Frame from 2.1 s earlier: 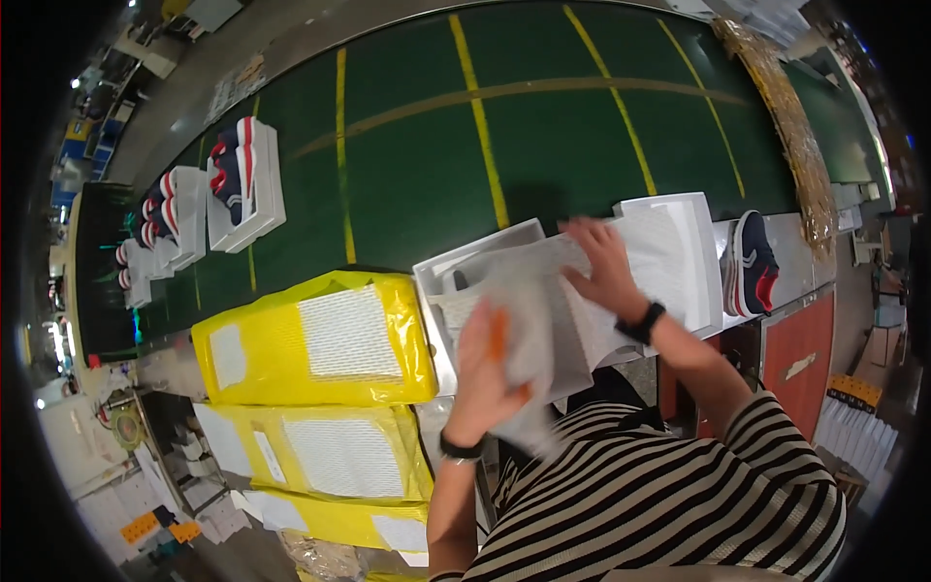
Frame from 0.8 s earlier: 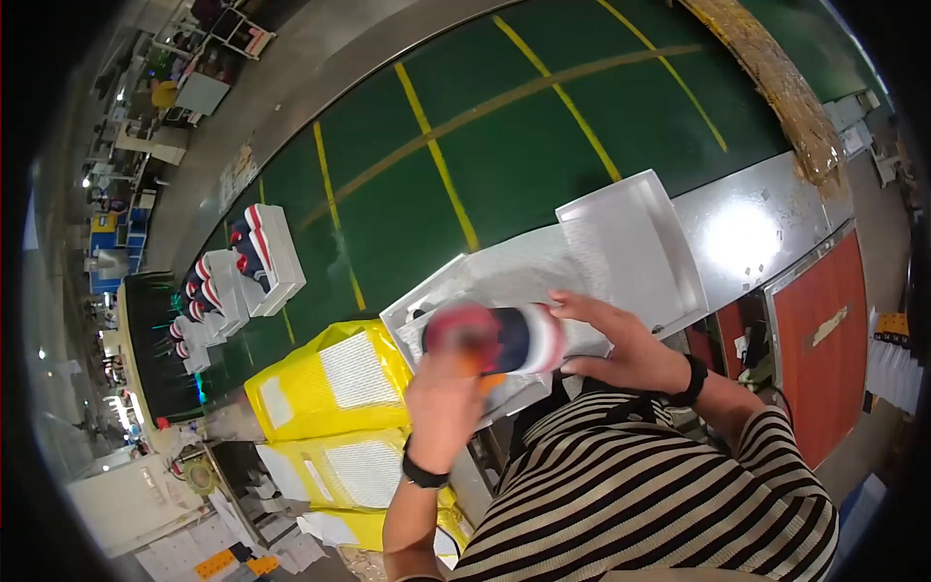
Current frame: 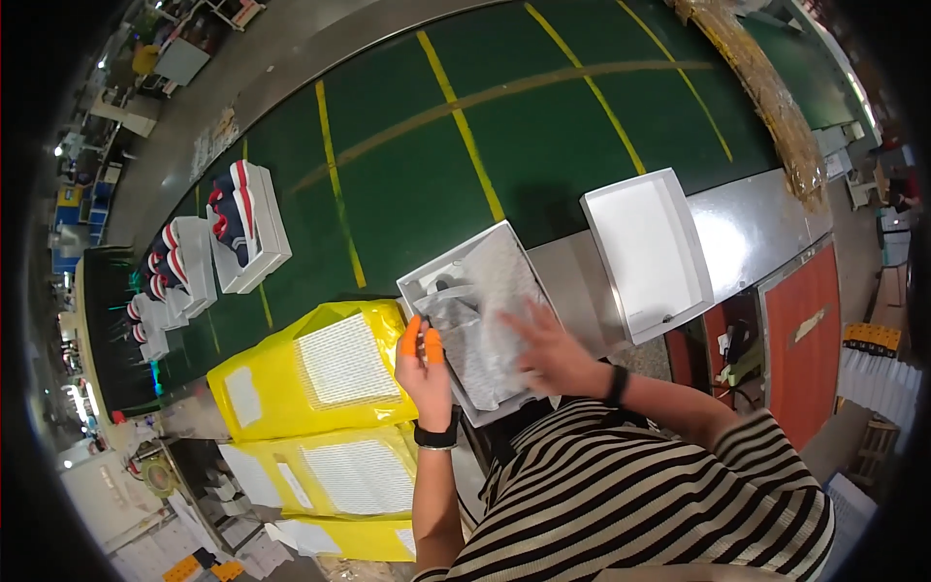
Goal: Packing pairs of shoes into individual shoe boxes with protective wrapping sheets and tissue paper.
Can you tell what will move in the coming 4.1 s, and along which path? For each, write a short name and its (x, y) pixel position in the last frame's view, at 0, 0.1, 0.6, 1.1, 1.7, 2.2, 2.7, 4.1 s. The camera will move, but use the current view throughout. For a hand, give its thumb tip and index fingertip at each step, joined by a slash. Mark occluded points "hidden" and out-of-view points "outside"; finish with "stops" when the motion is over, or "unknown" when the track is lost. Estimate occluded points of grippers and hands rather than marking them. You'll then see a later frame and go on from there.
white shoe box base: (477, 320) (477, 320) (477, 320) (477, 320) (464, 332) (699, 245) (820, 82) hidden
white GEOX box lid: (647, 255) (647, 255) (657, 252) (557, 312) (461, 315) (728, 197) (821, 65) hidden
white wrapping sheet: (483, 320) (488, 307) (496, 310) (447, 327) hidden hidden hidden hidden
white shoe box base: (253, 237) (253, 237) (253, 237) (253, 237) (253, 237) (253, 237) (253, 237) (504, 241)
navy sneaker with red trim: (233, 223) (233, 223) (233, 223) (233, 223) (233, 223) (233, 223) (233, 223) (518, 247)
navy sneaker with red trim: (224, 195) (224, 195) (224, 195) (224, 195) (224, 195) hidden hidden (510, 194)
left hand: (448, 333)/(432, 317) (481, 329)/(458, 299) (520, 344)/(489, 286) (530, 338)/(500, 313) (418, 351)/(436, 345) (516, 294)/(532, 291) (456, 338)/(459, 330) (539, 325)/(534, 317)
right hand: (532, 370)/(526, 364) (518, 385)/(512, 379) (615, 292)/(619, 267) (630, 305)/(601, 298) (506, 303)/(511, 274) (750, 267)/(721, 250) (664, 108)/(650, 110) (572, 223)/(554, 200)

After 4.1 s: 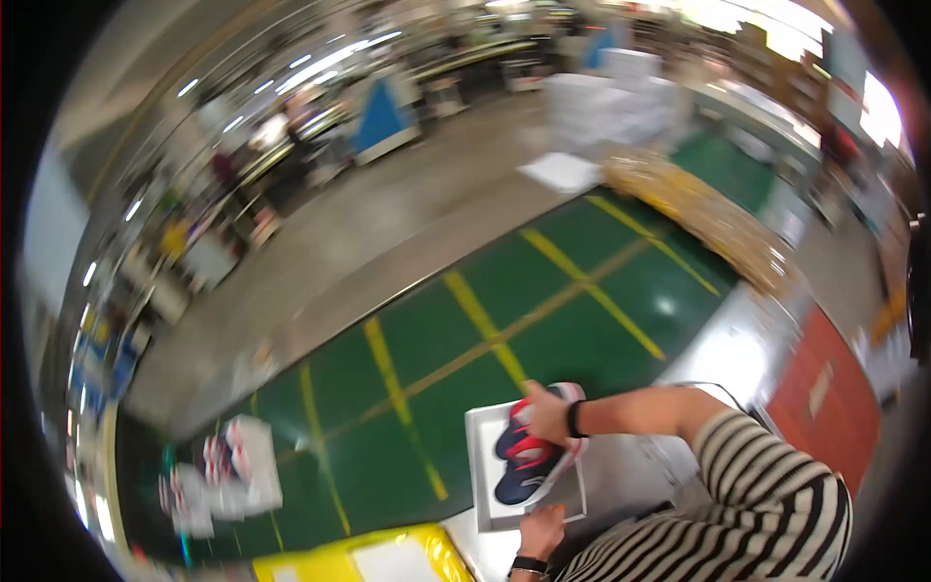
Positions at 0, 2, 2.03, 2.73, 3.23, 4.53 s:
white shoe box base: (521, 466) (541, 496) stops
white GEOX box lid: (476, 473) (656, 407) stops
navy sneaker with red trim: (532, 469) (730, 374) stops
navy sneaker with red trim: (516, 432) (758, 367) stops
left hand: (564, 522)/(558, 516) (579, 555)/(556, 534) (545, 566)/(522, 551) outside outside outside
right hand: (571, 441)/(553, 426) (643, 483)/(628, 456) (632, 494)/(614, 471) outside outside (634, 442)/(632, 433)

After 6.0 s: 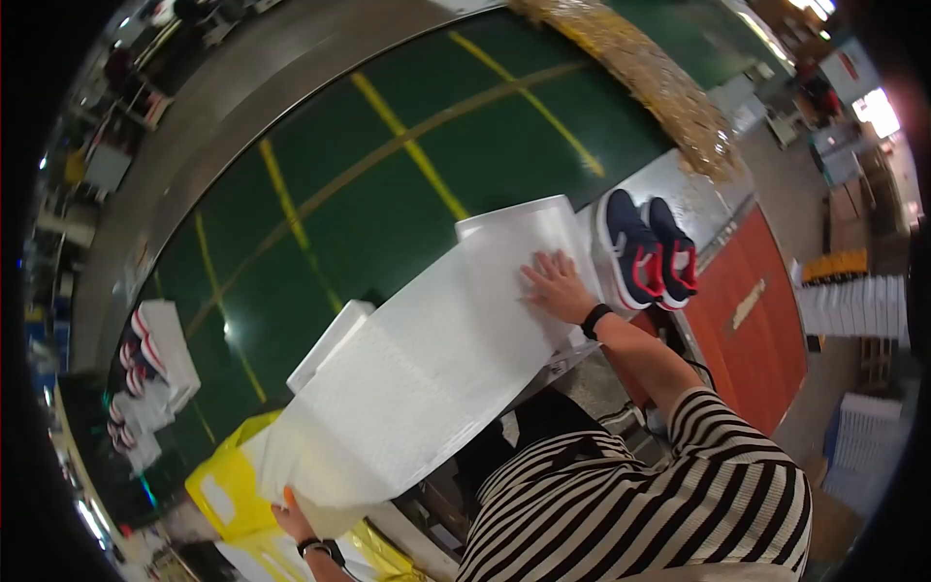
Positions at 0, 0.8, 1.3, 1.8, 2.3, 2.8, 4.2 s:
navy sneaker with red trim: (628, 250) (594, 256) (364, 425) (389, 451) hidden hidden hidden
navy sneaker with red trim: (671, 253) (671, 253) (671, 253) (671, 253) (671, 253) (495, 305) hidden
white wrapping sheet: (422, 371) (397, 398) (347, 432) (367, 393) (392, 383) (365, 391) (355, 425)
left hand: (284, 492)/(281, 500) (300, 499)/(303, 502) (302, 519)/(303, 503) (368, 428)/(343, 402) (410, 418)/(369, 377) (452, 422)/(451, 387) (374, 461)/(335, 433)
right hand: (531, 296)/(524, 267) (616, 284)/(631, 241) (384, 420)/(378, 390) (412, 365)/(393, 341) (567, 314)/(584, 289) (571, 369)/(575, 348) (383, 422)/(346, 399)

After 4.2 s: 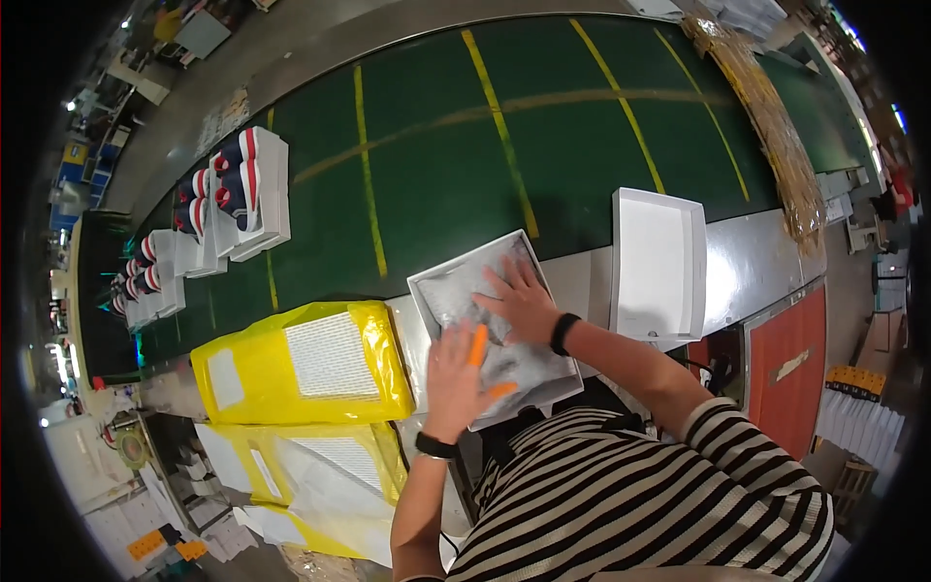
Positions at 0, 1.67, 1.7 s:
white GEOX box lid: (658, 268) (477, 325) (489, 320)
left hand: (491, 371)/(463, 330) (446, 353)/(471, 334) (456, 346)/(478, 324)
right hand: (505, 337)/(480, 302) (538, 336)/(542, 303) (550, 335)/(551, 302)

